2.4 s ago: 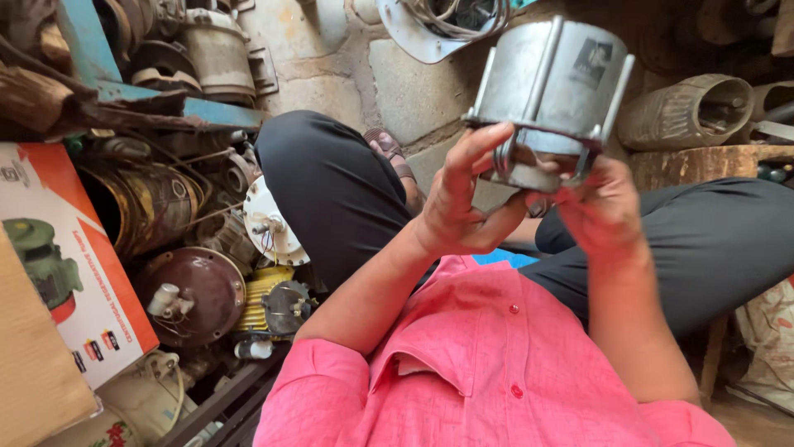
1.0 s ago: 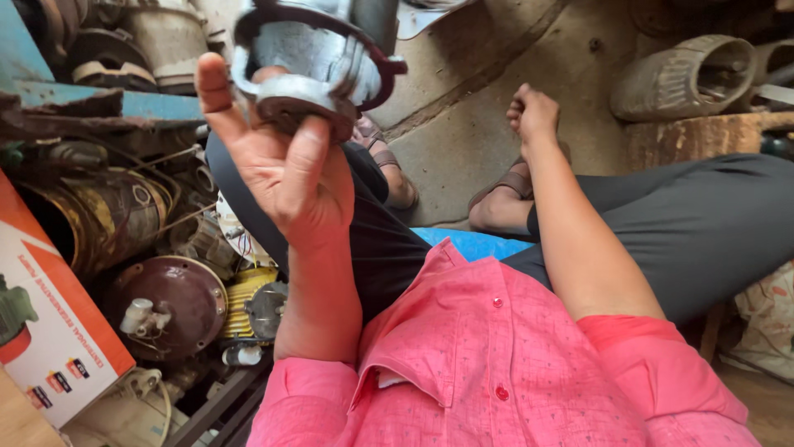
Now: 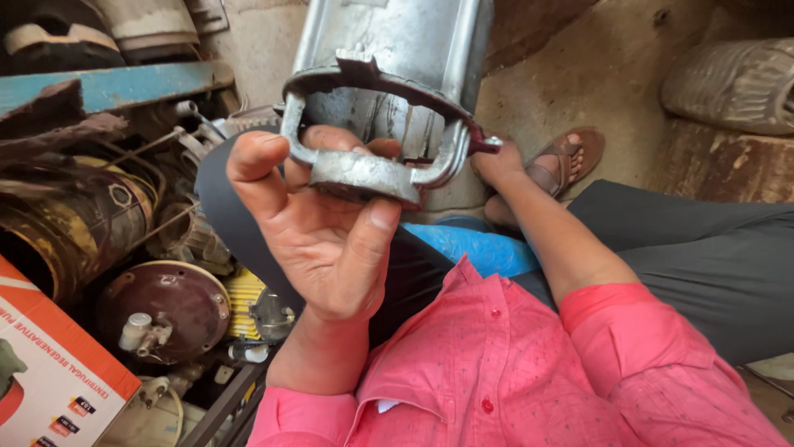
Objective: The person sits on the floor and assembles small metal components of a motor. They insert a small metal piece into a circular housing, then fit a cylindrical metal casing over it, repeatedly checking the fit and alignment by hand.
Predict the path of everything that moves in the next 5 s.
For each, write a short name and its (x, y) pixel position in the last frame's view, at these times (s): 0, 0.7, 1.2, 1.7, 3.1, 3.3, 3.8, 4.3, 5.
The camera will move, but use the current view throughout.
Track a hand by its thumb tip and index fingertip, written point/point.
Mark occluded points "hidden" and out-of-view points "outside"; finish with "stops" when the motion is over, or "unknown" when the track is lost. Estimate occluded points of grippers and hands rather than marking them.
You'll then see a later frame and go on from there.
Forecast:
cylindrical silver metal motor casing: (385, 81) (567, 92) (597, 141) (518, 199) (647, 280) (649, 278) (652, 294) (652, 298) (652, 287)
left hand: (392, 208)/(288, 159) (523, 203)/(484, 159) (563, 238)/(431, 145) (533, 287)/(416, 193) (562, 368)/(615, 274) (563, 359)/(619, 265) (565, 359)/(636, 292) (580, 375)/(642, 301) (569, 366)/(651, 278)
right hand: (473, 141)/(477, 138) (620, 182)/(611, 168) (647, 232)/(637, 219) (608, 244)/(596, 230) (608, 278)/(579, 226) (614, 277)/(585, 222) (625, 271)/(595, 212) (640, 278)/(610, 214) (625, 313)/(594, 257)

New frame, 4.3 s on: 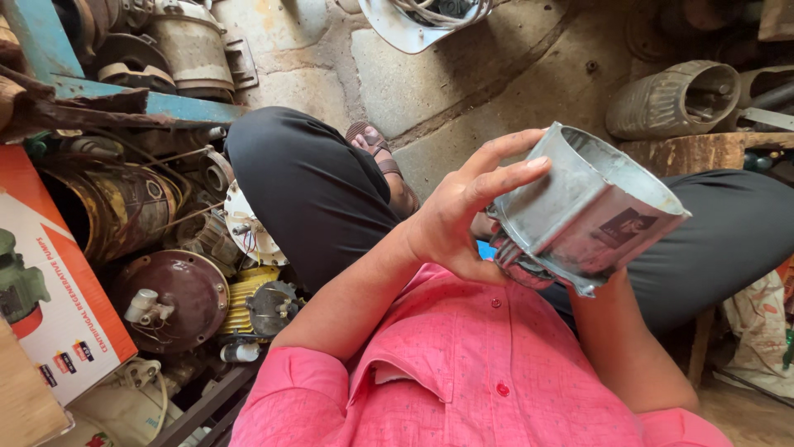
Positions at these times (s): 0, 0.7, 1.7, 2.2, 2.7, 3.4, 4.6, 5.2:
cylindrical silver metal motor casing: (581, 211) (584, 210) (579, 217) (567, 211) (551, 198) (543, 193) (537, 218) (542, 218)
left hand: (530, 285)/(541, 163) (518, 273)/(547, 148) (514, 267)/(553, 173) (507, 267)/(536, 171) (495, 257)/(519, 160) (496, 252)/(519, 152) (490, 281)/(506, 177) (496, 284)/(509, 172)
right hand: (579, 213)/(550, 171) (582, 262)/(550, 222) (560, 230)/(531, 190) (559, 207)/(531, 168) (544, 194)/(516, 160) (538, 199)/(510, 165) (559, 219)/(530, 176) (567, 220)/(540, 176)

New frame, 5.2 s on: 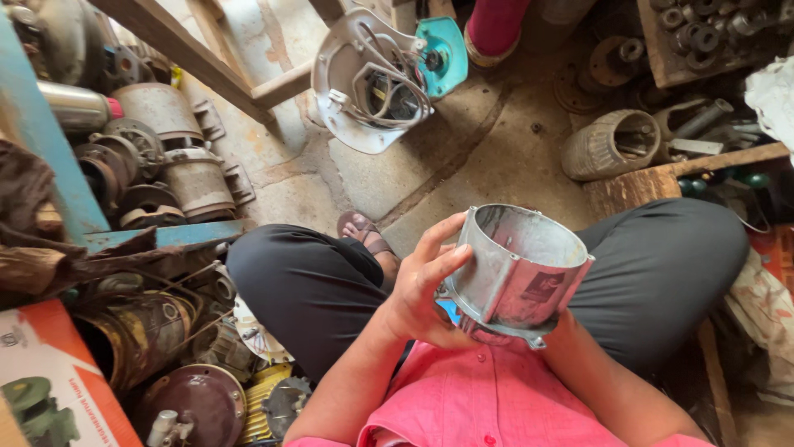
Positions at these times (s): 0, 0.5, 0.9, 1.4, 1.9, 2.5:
cylindrical silver metal motor casing: (516, 274) (517, 268) (510, 257) (508, 251) (511, 248) (501, 221)
left hand: (487, 346)/(465, 246) (485, 336)/(464, 241) (485, 324)/(456, 229) (487, 318)/(456, 224) (488, 315)/(457, 221) (489, 294)/(445, 200)

